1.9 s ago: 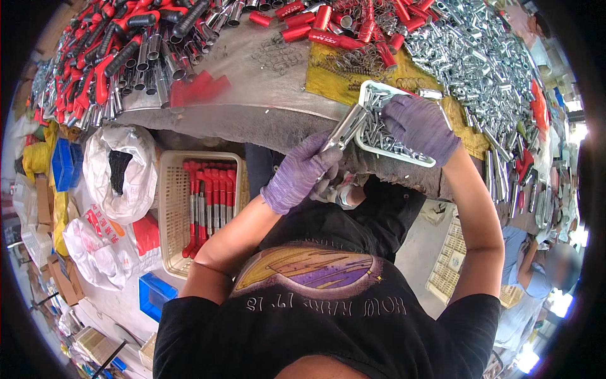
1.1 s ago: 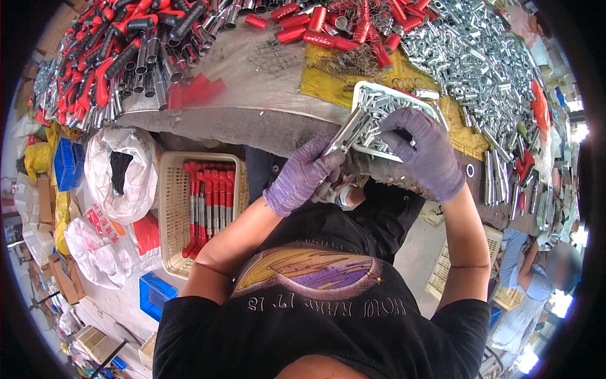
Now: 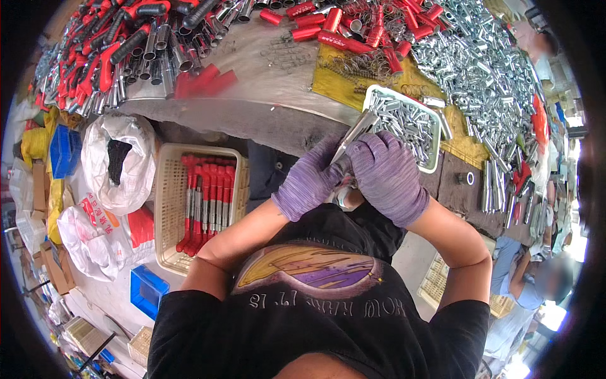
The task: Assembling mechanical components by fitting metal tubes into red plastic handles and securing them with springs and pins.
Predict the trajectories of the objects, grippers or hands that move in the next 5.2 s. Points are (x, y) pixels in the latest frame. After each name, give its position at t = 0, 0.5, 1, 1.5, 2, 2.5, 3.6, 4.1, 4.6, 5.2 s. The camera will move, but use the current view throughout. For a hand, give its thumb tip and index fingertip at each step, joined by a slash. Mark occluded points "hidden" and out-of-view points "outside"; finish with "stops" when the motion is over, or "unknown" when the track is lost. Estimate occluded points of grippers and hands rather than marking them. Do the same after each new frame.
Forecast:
slotted chrome tube assembly: (354, 135) (351, 131) (348, 138) (343, 137) (345, 142) (346, 177) (301, 150) (317, 145) (294, 132) (310, 174)
small steel pin: hidden hidden hidden (342, 152) (350, 169) (357, 187) hidden hidden hidden hidden
left hand: (351, 161)/(348, 136) (345, 158)/(347, 138) (347, 165)/(349, 150) (342, 162)/(343, 145) (345, 170)/(340, 141) (343, 195)/(345, 156) (289, 169)/(288, 140) (303, 175)/(297, 145) (296, 147)/(307, 140) (327, 168)/(337, 148)
right hand: (359, 163)/(357, 145) (358, 157)/(354, 140) (361, 164)/(354, 146) (360, 166)/(352, 143) (358, 170)/(351, 153) (364, 196)/(358, 155) (330, 163)/(322, 130) (319, 90)/(314, 75) (346, 43)/(337, 23) (341, 137)/(344, 112)

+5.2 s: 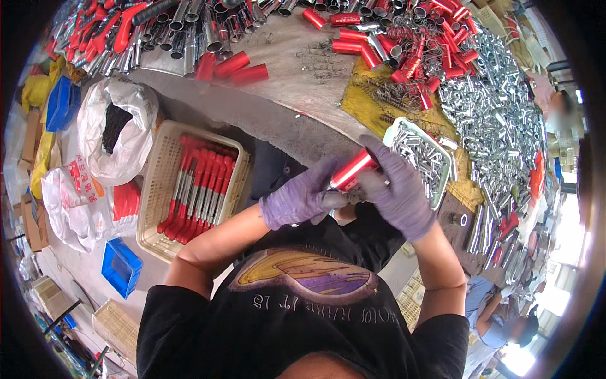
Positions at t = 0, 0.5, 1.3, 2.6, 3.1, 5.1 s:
slotted chrome tube assembly: (327, 194) (316, 179) (340, 107) (344, 111) (348, 122) (353, 158)
red metal sleeve: (352, 170) (341, 156) (371, 88) (374, 98) (381, 119) (385, 168)
wire coil spring: hidden hidden (432, 85) (407, 79) (414, 115) hidden
red and black pistol-grip handle: hidden hidden hidden outside (494, 132) (438, 189)
left hand: (348, 194)/(357, 173) (341, 188)/(339, 157) (366, 117)/(361, 83) (364, 125)/(361, 102) (362, 146)/(358, 124) (366, 181)/(365, 148)
right hand: (369, 167)/(374, 141) (388, 106)/(390, 103) (439, 73)/(435, 66) outside (489, 147)/(497, 104) (433, 193)/(440, 158)

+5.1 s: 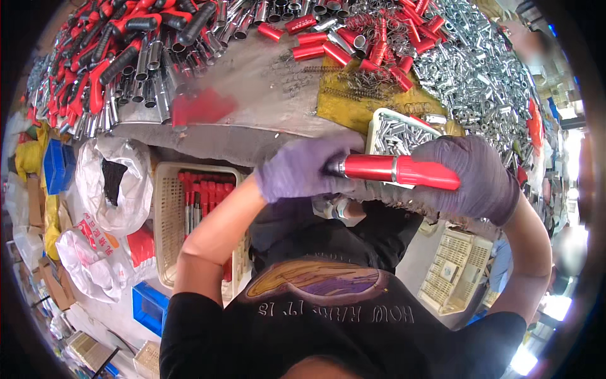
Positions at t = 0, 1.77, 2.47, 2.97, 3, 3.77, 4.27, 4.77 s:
slotted chrome tube assembly: (334, 167) (347, 186) (364, 187) (359, 175) (364, 178) (364, 186) (354, 187) (355, 186)
red metal sleeve: (368, 168) (374, 193) hidden hidden hidden hidden hidden hidden
red and black pistol-grip handle: (426, 174) (415, 208) (366, 219) (324, 227) (326, 227) hidden hidden hidden
small steel fitting: hidden hidden hidden (455, 104) (459, 109) (390, 177) (363, 176) (369, 179)
steel nozzle cap: hidden hidden hidden hidden hidden hidden (483, 88) (473, 95)
left hand: (355, 184)/(346, 151) (343, 192)/(343, 171) (376, 202)/(371, 189) (371, 197)/(362, 194) (376, 198)/(366, 196) (373, 203)/(378, 186) (366, 204)/(369, 188) (365, 200)/(365, 191)
right hand: (420, 182)/(420, 144) (425, 203)/(432, 182) (442, 111)/(444, 110) (458, 107)/(457, 100) (455, 116)/(455, 104) (398, 197)/(400, 164) (486, 91)/(486, 92) (478, 108)/(469, 97)

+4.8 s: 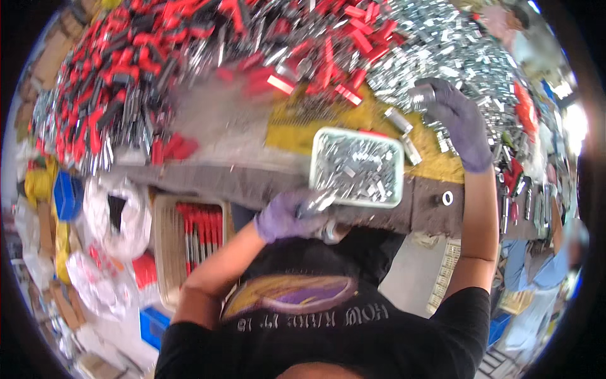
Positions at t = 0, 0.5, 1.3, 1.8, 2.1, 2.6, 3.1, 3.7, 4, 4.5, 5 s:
slotted chrome tube assembly: (310, 208) (318, 209) (325, 213) (284, 227) (315, 246) (323, 235) hidden hidden hidden hidden (286, 231)
red metal sleeve: hidden hidden hidden hidden (328, 260) (333, 245) hidden hidden hidden hidden (313, 255)
red and black pistol-grip handle: hidden hidden hidden (312, 253) (342, 281) (343, 257) (339, 244) hidden hidden hidden (340, 293)
small steel fitting: (323, 200) (336, 203) hidden hidden hidden hidden hidden hidden hidden hidden hidden
steel nozzle cap: (421, 94) (341, 204) (348, 206) (264, 199) hidden hidden hidden hidden hidden hidden (264, 212)
left hand: (320, 220)/(320, 211) (335, 226)/(343, 203) (334, 232)/(335, 209) (301, 231)/(296, 221) (314, 232)/(319, 233) (337, 248)/(341, 251) (330, 237)/(324, 233) (352, 268)/(360, 257) (342, 258)/(349, 252) (338, 238)/(342, 226) (254, 191)/(257, 188)
right hand: (429, 108)/(418, 98) (344, 223)/(329, 195) (334, 224)/(347, 193) (326, 275)/(331, 226) (332, 293)/(335, 267) (337, 262)/(341, 248) (331, 251)/(337, 239) (323, 256)/(328, 251) (311, 254)/(315, 249) (318, 235)/(320, 227) (346, 259)/(329, 264)

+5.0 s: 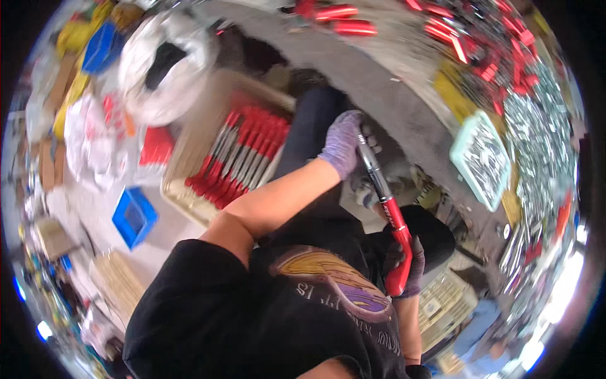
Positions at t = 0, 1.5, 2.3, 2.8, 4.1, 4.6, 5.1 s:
red and black pistol-grip handle: (400, 265) (251, 109) hidden hidden hidden hidden hidden
steel inner barrel: hidden hidden hidden (548, 225) (434, 64) (421, 76) (417, 66)
left hand: (361, 117)/(365, 116) (258, 121)/(255, 109) (388, 149)/(400, 140) (463, 151)/(471, 133) (423, 74)/(423, 68) (413, 92)/(412, 71) (408, 78)/(408, 68)
right hand: (417, 233)/(398, 230) (309, 157)/(312, 150) (517, 220)/(519, 222) (544, 224)/(550, 223) (474, 38)/(462, 28) (478, 7)/(486, 14) unknown

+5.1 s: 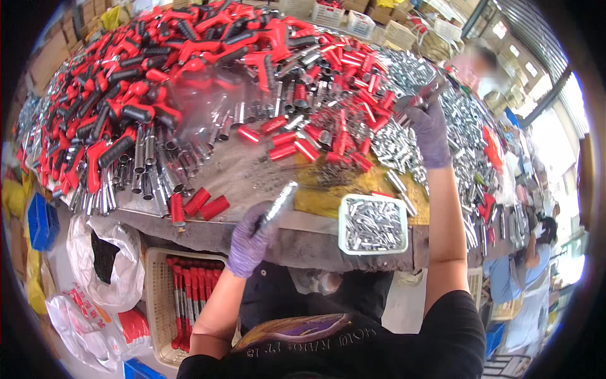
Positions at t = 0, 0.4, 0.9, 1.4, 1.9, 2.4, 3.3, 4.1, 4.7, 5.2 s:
steel inner barrel: (277, 206) (336, 236) (369, 271) hidden hidden hidden hidden hidden hidden hidden
slotted chrome tube: (422, 98) (421, 191) (396, 245) (360, 250) (335, 243) (337, 242) (306, 258) (328, 260) (303, 239) (281, 220)
red metal sleeve: (361, 161) (361, 161) (361, 161) (361, 161) (361, 161) (361, 161) (365, 155) (348, 234) (279, 243) (293, 199)
wire coil spring: hidden hidden hidden hidden hidden hidden hidden hidden (289, 172) (316, 173)
left hand: (274, 223)/(273, 210) (329, 231)/(331, 227) (371, 253)/(377, 255) (357, 268)/(358, 256) (329, 263)/(331, 256) (338, 264)/(338, 250) (304, 267)/(309, 262) (331, 275)/(333, 258) (286, 262)/(281, 238) (304, 227)/(298, 192)
right hand: (413, 105)/(413, 90) (422, 182)/(422, 163) (416, 209)/(407, 208) (386, 212)/(382, 208) (366, 217)/(360, 212) (349, 255)/(349, 245) (371, 162)/(373, 152) (346, 249)/(354, 206) (306, 184)/(299, 175) (341, 169)/(334, 161)

